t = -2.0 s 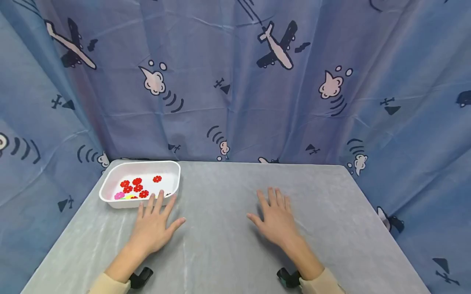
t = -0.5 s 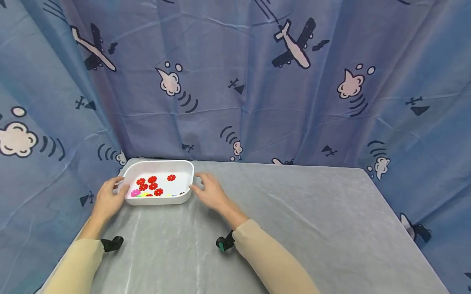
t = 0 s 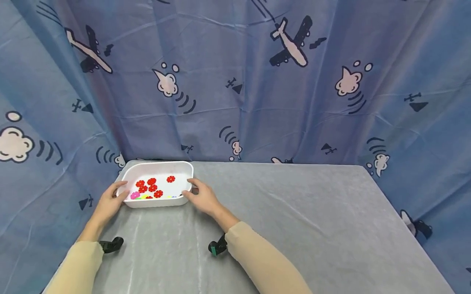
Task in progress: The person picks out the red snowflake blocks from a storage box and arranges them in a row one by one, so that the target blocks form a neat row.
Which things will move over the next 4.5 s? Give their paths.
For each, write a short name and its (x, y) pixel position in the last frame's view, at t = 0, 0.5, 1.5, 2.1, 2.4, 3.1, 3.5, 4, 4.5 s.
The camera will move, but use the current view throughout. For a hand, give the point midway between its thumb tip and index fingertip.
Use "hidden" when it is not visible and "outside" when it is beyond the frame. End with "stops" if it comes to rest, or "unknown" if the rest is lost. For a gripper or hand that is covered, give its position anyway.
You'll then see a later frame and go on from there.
white plastic storage box: (156, 185) (165, 185) (203, 195) (220, 202) stops
red snowflake block: (149, 198) (149, 198) (149, 198) (149, 198) (149, 198) (149, 198) (149, 198) (149, 198) (209, 217)
left hand: (137, 185) (145, 187) (181, 193) (197, 201) stops
right hand: (194, 185) (203, 186) (246, 192) (261, 199) (263, 198) (252, 188) (233, 195) (217, 210) (217, 216)

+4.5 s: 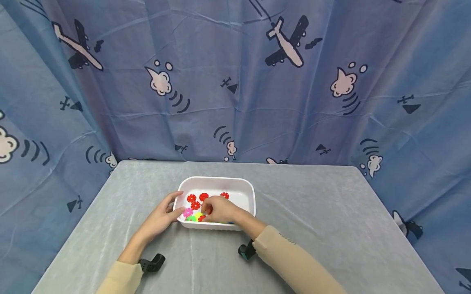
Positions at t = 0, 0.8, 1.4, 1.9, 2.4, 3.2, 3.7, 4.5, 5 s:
red snowflake block: (202, 219) (203, 217) (211, 206) (233, 194) (259, 182) (263, 192) stops
right hand: (211, 217) (213, 215) (219, 205) (242, 193) (268, 182) (272, 191) (274, 190) (266, 179) (242, 186)

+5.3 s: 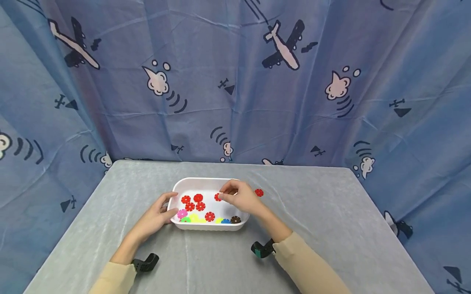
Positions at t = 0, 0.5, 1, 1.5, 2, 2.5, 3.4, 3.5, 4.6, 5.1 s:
red snowflake block: (210, 216) (210, 216) (209, 217) (209, 217) (209, 215) (208, 214) (210, 210) (212, 208) (264, 187) (269, 193)
right hand: (228, 195) (219, 207) (217, 214) (217, 216) (217, 215) (218, 213) (219, 209) (222, 208) (273, 187) (278, 190)

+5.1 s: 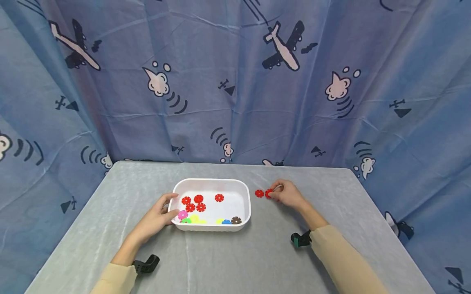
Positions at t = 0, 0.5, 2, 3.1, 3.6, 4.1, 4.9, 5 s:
red snowflake block: (219, 198) (219, 198) (219, 198) (217, 200) (215, 203) stops
right hand: (278, 191) (278, 192) (239, 184) (224, 198) (222, 203) stops

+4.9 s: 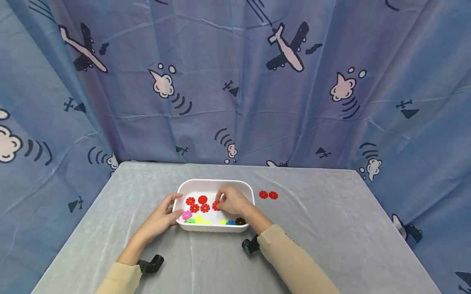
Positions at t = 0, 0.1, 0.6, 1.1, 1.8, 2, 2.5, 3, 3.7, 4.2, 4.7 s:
red snowflake block: (216, 206) (216, 206) (217, 204) (214, 200) (233, 190) (243, 186) (266, 181) (283, 189) (282, 196) stops
right hand: (225, 204) (225, 204) (226, 201) (224, 198) (244, 188) (254, 185) (278, 180) (294, 187) (292, 192) (291, 185) (276, 178)

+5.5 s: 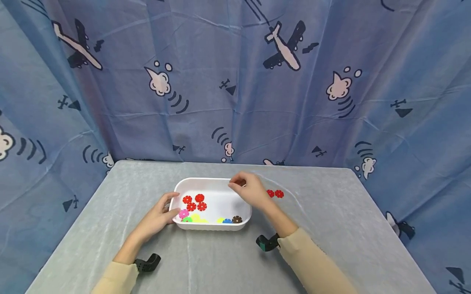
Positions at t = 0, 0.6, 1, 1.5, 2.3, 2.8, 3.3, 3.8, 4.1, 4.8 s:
red snowflake block: (202, 207) (202, 207) (202, 207) (202, 207) (201, 208) (202, 207) (203, 207) (203, 205) (205, 201) (220, 191)
right hand: (237, 184) (217, 193) (212, 199) (211, 205) (210, 208) (211, 207) (212, 206) (213, 204) (215, 200) (230, 190)

